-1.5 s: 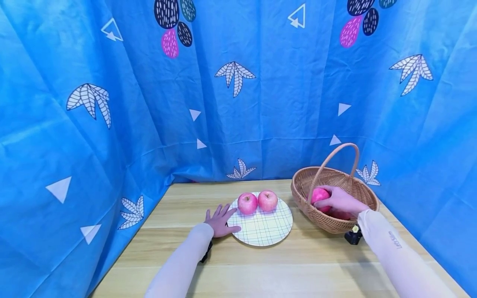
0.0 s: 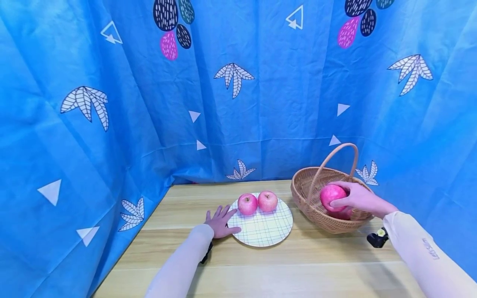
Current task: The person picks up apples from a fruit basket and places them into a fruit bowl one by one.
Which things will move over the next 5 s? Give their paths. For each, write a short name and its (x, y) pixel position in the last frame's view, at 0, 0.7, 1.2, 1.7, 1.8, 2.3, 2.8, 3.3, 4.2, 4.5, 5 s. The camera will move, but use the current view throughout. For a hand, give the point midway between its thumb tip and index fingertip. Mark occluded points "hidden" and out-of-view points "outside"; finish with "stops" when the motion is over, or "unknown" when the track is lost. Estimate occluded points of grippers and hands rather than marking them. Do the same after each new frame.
pink-red apple: (333, 198) (334, 202) (332, 204) (325, 208) (323, 209) (314, 212) (304, 214) (292, 214) (279, 216) (273, 216) (265, 218)
right hand: (327, 195) (328, 198) (325, 202) (318, 208) (316, 209) (306, 213) (295, 215) (284, 213) (270, 216) (266, 215) (257, 217)

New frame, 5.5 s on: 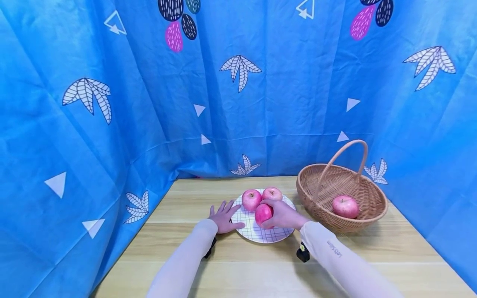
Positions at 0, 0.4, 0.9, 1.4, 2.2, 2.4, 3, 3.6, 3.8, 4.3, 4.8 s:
pink-red apple: (265, 215) (262, 215) (261, 218) (261, 220) (257, 217) stops
right hand: (256, 216) (254, 217) (252, 215) (253, 215) (252, 215) (252, 215) (250, 215) (253, 215) (255, 214) (263, 213) (274, 212)

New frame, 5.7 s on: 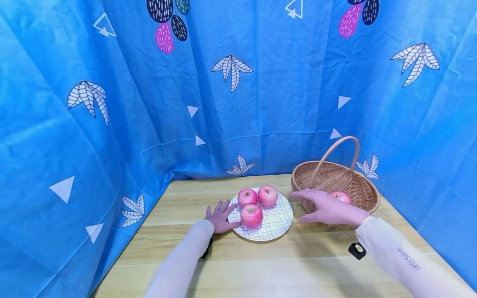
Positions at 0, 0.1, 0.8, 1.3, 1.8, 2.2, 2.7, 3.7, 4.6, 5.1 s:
right hand: (291, 209) (294, 209) (312, 204) (323, 197) (329, 188) (330, 184) (334, 181) (337, 183) (336, 197) (339, 200)

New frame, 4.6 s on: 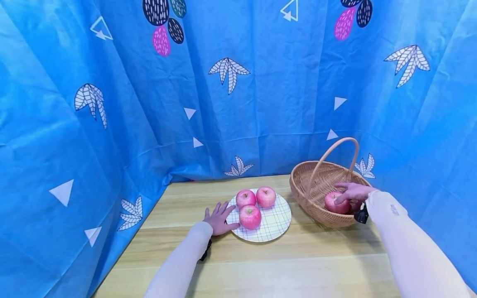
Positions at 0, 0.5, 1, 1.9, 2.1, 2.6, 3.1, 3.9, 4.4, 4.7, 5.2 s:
pink-red apple: (337, 203) (338, 204) (337, 203) (335, 203) (335, 203) (334, 200) (333, 197) (336, 191) (338, 190) (340, 189) (342, 188)
right hand: (333, 195) (335, 199) (334, 199) (332, 199) (332, 198) (331, 196) (330, 193) (333, 187) (337, 186) (338, 184) (340, 183)

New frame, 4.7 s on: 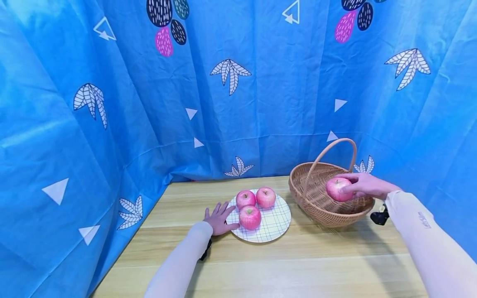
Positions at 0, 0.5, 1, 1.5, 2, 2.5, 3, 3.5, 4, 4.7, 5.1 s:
pink-red apple: (340, 190) (342, 189) (343, 189) (341, 191) (335, 196) (326, 202) (318, 208) (313, 214) (306, 218) (296, 221) (290, 219)
right hand: (338, 185) (340, 184) (341, 183) (337, 186) (329, 191) (321, 199) (312, 204) (306, 211) (301, 216) (290, 218) (284, 216)

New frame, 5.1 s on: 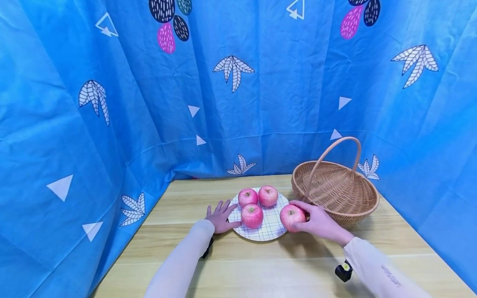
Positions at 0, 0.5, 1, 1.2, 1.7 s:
pink-red apple: (293, 218) (285, 213) (280, 212) stops
right hand: (286, 215) (280, 210) (275, 207) stops

